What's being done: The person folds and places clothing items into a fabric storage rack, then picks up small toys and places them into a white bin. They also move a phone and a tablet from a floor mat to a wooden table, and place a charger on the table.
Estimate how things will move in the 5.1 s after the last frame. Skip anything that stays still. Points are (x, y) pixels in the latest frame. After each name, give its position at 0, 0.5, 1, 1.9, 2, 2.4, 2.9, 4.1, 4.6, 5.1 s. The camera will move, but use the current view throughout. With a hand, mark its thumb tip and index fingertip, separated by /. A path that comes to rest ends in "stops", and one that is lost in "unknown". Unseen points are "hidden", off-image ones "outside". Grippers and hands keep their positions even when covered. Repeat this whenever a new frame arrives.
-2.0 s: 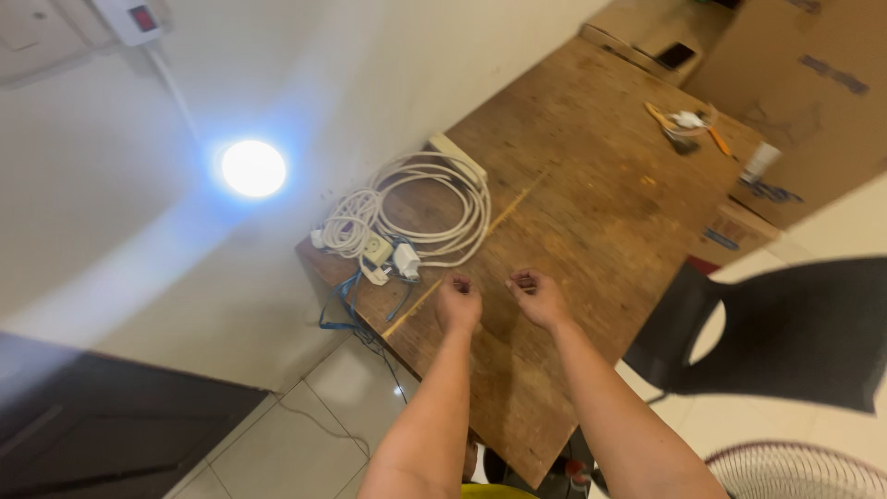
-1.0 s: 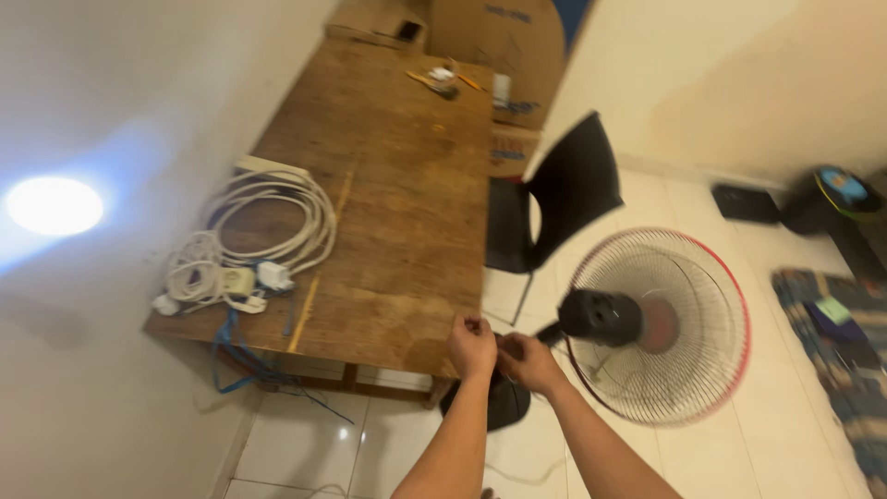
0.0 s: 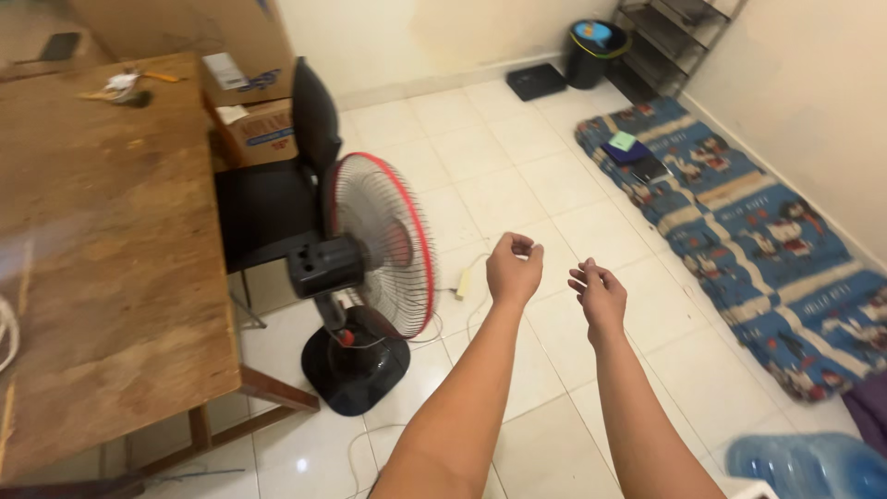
left hand: (538, 246)/(529, 247) (578, 292)/(567, 290) (581, 244)/(574, 243) (652, 143)/(646, 145) (653, 135)/(646, 136) (646, 106)/(638, 109) (651, 109)/(642, 112) (602, 162)/(597, 163) (615, 160)/(606, 159) (618, 162)/(614, 160)
right hand: (588, 261)/(579, 267) (600, 304)/(589, 312) (620, 252)/(610, 261) (678, 174)/(669, 183) (682, 168)/(673, 175) (687, 144)/(679, 150) (679, 164)/(672, 172) (607, 169)/(618, 172) (609, 170)/(630, 177) (611, 175)/(628, 179)

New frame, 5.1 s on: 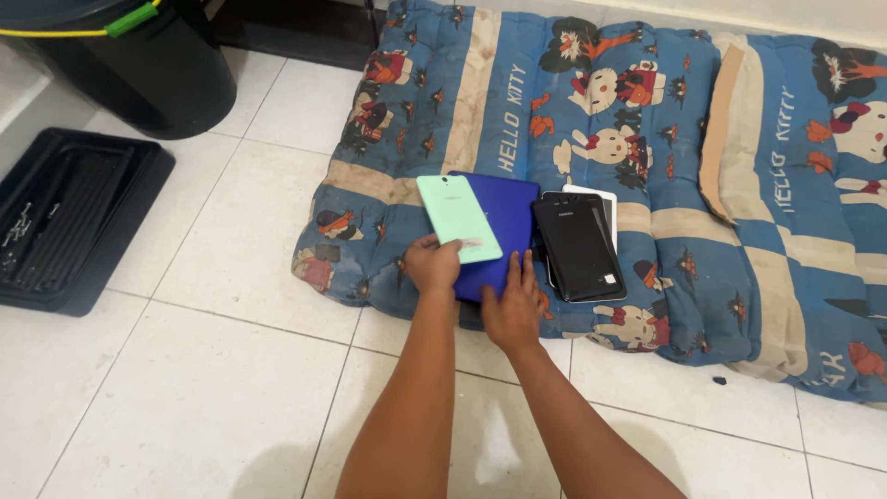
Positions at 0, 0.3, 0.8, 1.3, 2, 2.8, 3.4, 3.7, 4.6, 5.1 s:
mint green tablet: (459, 218) (469, 247) (477, 246) (462, 248) outside hidden hidden hidden hidden hidden
left hand: (459, 239)/(441, 234) (492, 270)/(474, 268) (450, 259)/(443, 260) (413, 230)/(424, 233) (154, 17)/(247, 149) unknown
right hand: (483, 285)/(518, 254) (527, 266)/(520, 282) (521, 260)/(515, 274) (520, 256)/(505, 267) outside/(538, 62) unknown

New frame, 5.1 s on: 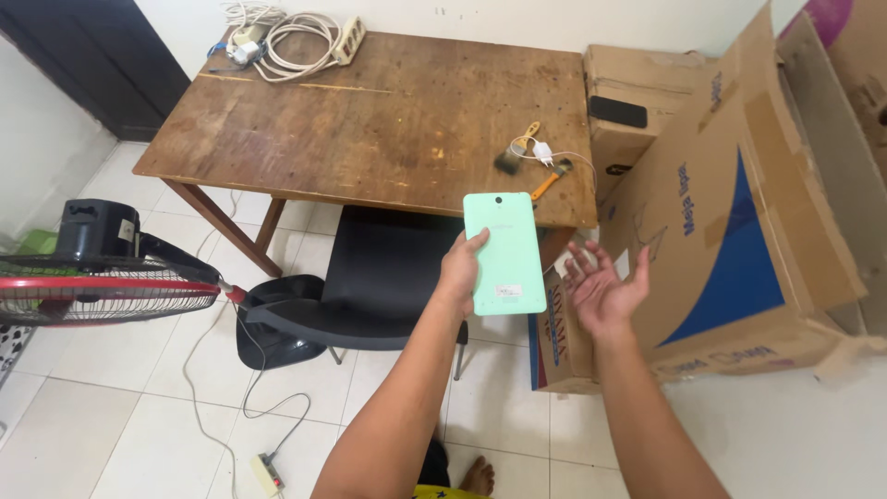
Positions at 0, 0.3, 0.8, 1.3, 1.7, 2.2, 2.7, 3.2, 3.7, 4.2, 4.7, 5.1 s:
mint green tablet: (504, 252) (524, 183) (460, 112) (423, 72) (427, 61) (430, 67) (427, 63) (429, 64) (441, 89) (472, 75) (472, 75) hidden
left hand: (486, 231)/(496, 223) (496, 197)/(502, 193) (464, 163)/(470, 168) (447, 153)/(429, 143) (444, 155)/(436, 136) (443, 161)/(430, 139) (436, 156)/(423, 136) (435, 154)/(422, 133) (417, 182)/(401, 173) (417, 167)/(398, 165) (259, 186)/(234, 187) (43, 449)/(24, 457)
right hand: (644, 250)/(588, 248) (595, 189)/(549, 197) (498, 180)/(487, 181) (465, 152)/(462, 161) (463, 136)/(464, 147) (459, 136)/(464, 143) (448, 147)/(466, 142) (445, 152)/(465, 143) (455, 159)/(476, 152) (471, 145)/(484, 139) (309, 152)/(316, 150) (104, 335)/(115, 328)

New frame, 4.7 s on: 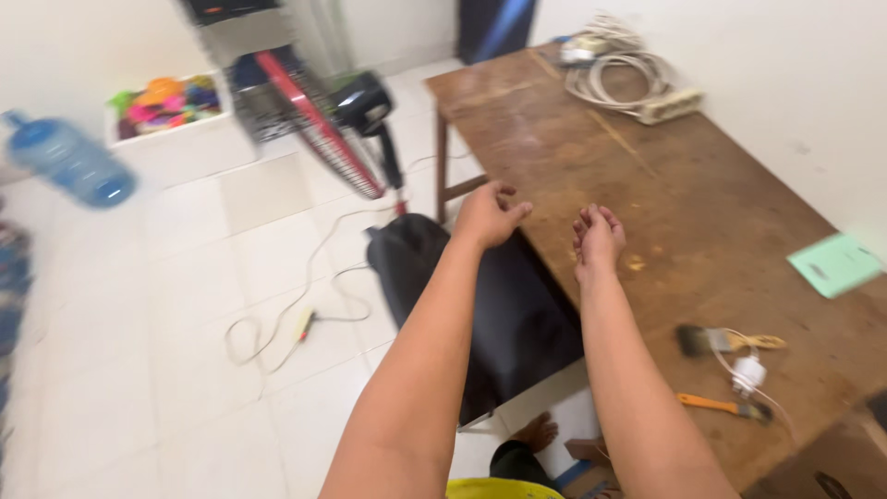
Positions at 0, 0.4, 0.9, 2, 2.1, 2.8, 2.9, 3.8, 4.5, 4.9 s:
left hand: (528, 208)/(510, 192) (267, 269)/(259, 262) (57, 413)/(57, 416) outside outside outside outside outside outside outside
right hand: (592, 205)/(600, 206) (350, 224)/(358, 224) (166, 326)/(175, 325) outside outside outside outside outside outside outside

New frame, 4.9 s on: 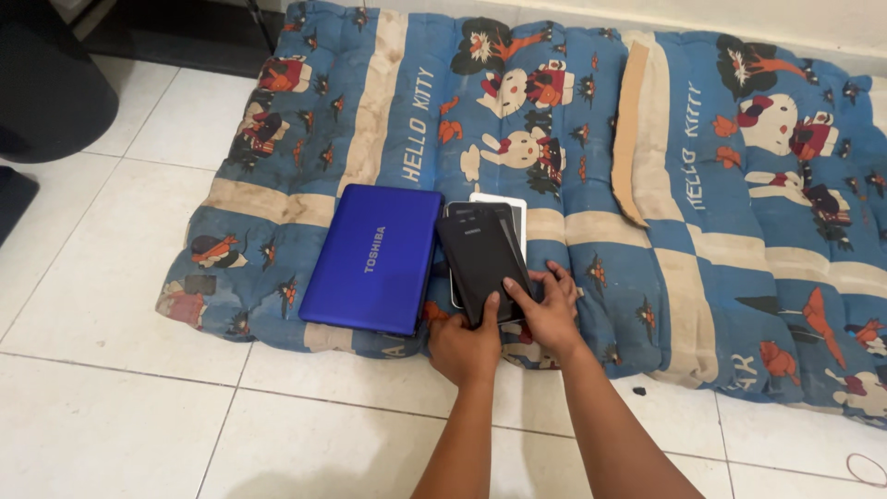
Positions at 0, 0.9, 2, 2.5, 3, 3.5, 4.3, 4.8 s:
black tablet: (485, 265) (503, 270) (534, 272) (524, 244) (518, 265) (513, 261) (502, 285) (502, 235)
black tablet with silver edge: (478, 209) (444, 281) (481, 270) (469, 294) (477, 250) (450, 269) hidden hidden
left hand: (499, 297)/(478, 332) (462, 266)/(446, 272) (448, 283)/(446, 279) (452, 280)/(451, 273) (473, 275)/(466, 274) (469, 276)/(464, 268) (450, 280)/(450, 269) (356, 133)/(366, 121)
right hand: (505, 286)/(525, 277) (560, 270)/(569, 256) (604, 249)/(581, 258) (555, 219)/(562, 233) (526, 224)/(554, 225) (534, 221)/(558, 242) (554, 248)/(566, 263) (637, 115)/(621, 177)

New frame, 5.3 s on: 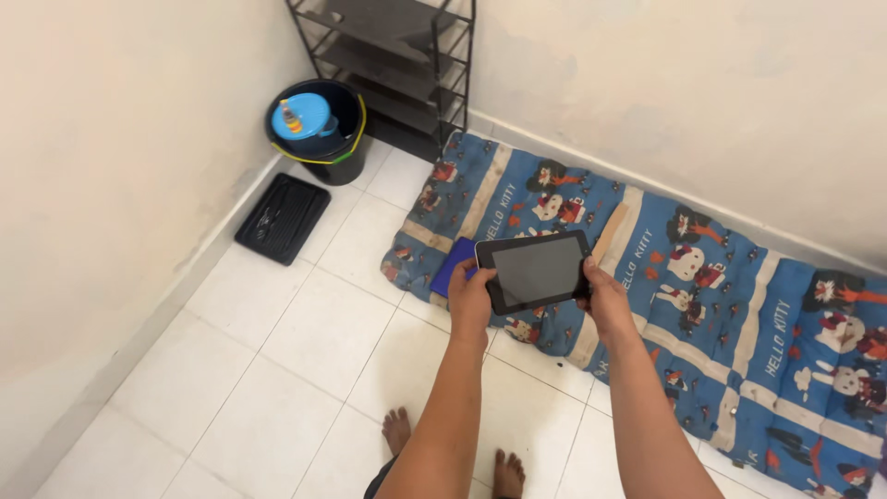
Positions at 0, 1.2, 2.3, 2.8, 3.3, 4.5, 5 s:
black tablet: (535, 270) outside outside hidden hidden hidden hidden
left hand: (489, 269)/(483, 258) outside outside unknown
right hand: (588, 259)/(570, 273) outside outside outside outside unknown

